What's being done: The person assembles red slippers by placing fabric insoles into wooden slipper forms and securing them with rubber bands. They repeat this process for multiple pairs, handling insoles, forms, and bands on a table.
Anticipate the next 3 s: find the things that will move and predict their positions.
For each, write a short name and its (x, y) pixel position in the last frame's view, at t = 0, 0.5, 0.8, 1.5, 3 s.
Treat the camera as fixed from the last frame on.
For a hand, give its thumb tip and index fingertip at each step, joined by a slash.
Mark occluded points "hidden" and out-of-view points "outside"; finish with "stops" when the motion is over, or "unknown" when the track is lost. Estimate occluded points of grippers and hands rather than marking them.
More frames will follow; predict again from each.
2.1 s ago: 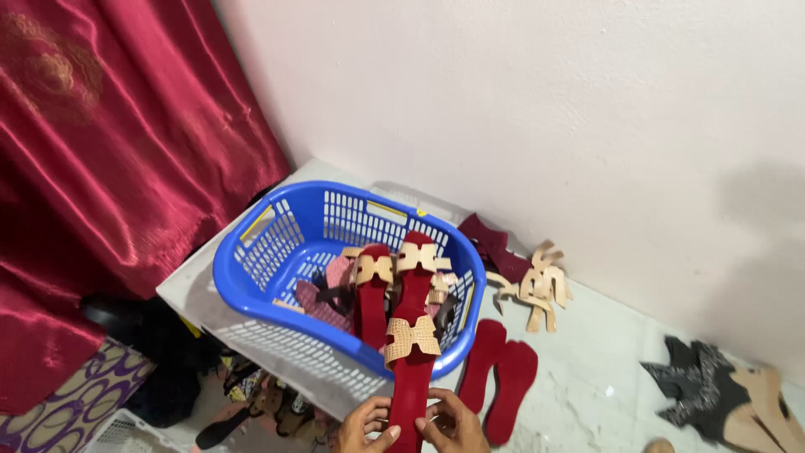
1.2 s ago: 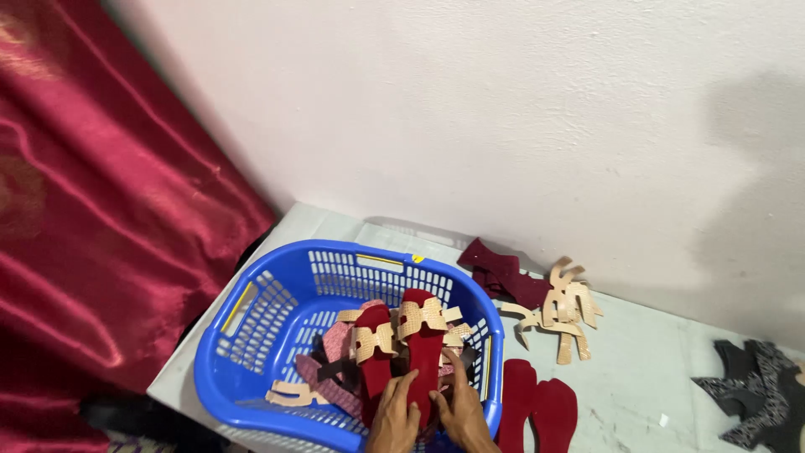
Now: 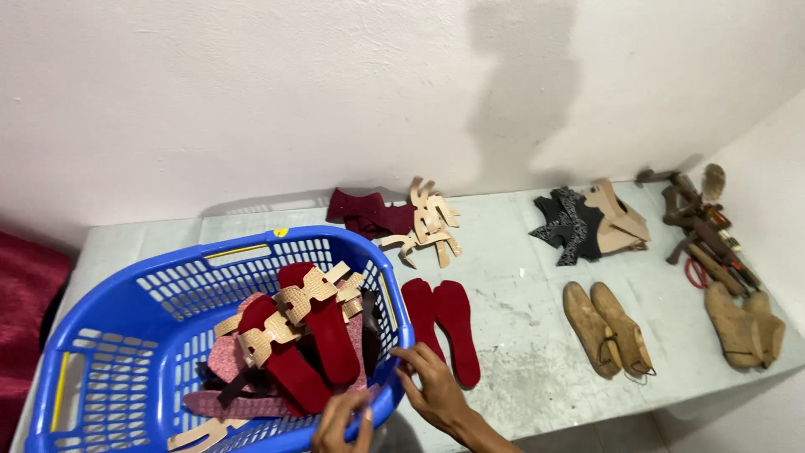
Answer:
red fabric insole: (423, 325) (423, 325) (423, 325) (440, 333) (533, 360)
left hand: (363, 411)/(357, 392) (430, 439)/(428, 426) (450, 405)/(442, 390) (450, 370)/(434, 366) (535, 383)/(525, 363)
right hand: (400, 372)/(394, 352) (475, 384)/(472, 378) (488, 360)/(482, 354) (463, 356)/(457, 342) (612, 383)/(609, 372)

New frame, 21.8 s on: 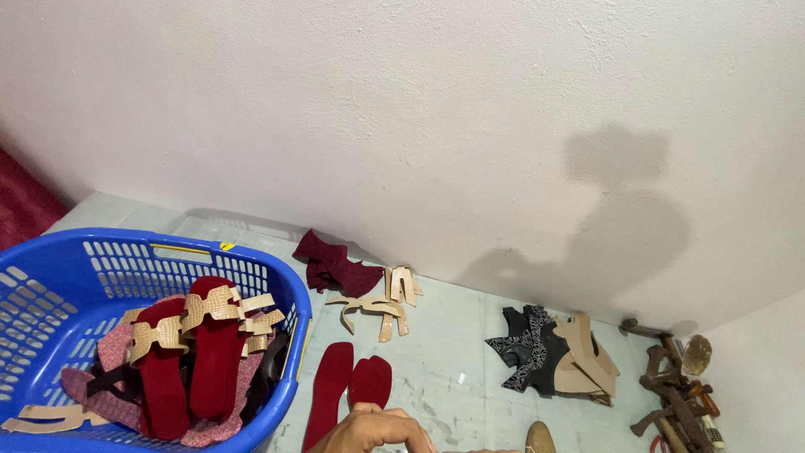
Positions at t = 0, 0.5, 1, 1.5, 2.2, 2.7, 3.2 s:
red fabric insole: hidden hidden (447, 447) (444, 420) (419, 450) outside (423, 439)
wooden shoe form: hidden hidden hidden (441, 429) (423, 444) outside (426, 434)
gold slipper strap piece: hidden hidden (518, 444) (421, 442) outside (375, 452) outside
left hand: outside (410, 429)/(413, 432) (433, 439)/(436, 430) (419, 446)/(414, 428) unknown

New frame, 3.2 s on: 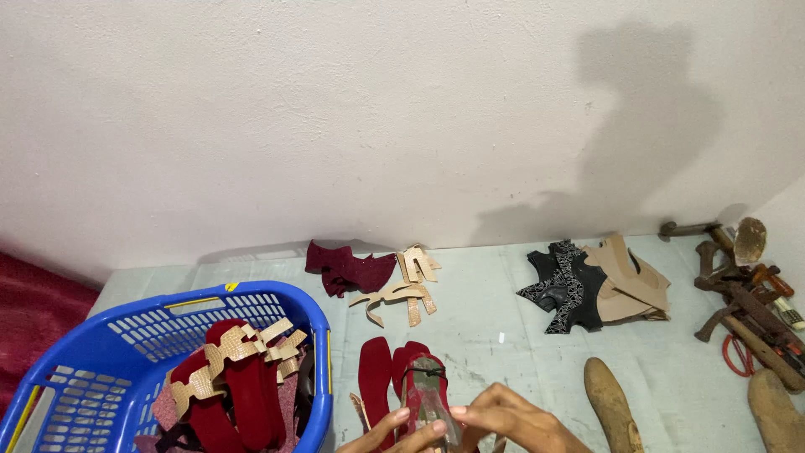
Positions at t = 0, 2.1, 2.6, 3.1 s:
red fabric insole: (425, 409) hidden (450, 450) (450, 428)
wooden shoe form: (428, 403) hidden (451, 440) (455, 420)
gold slipper strap piece: (428, 445) hidden outside outside
right hand: outside/(457, 413) outside outside outside/(500, 373)

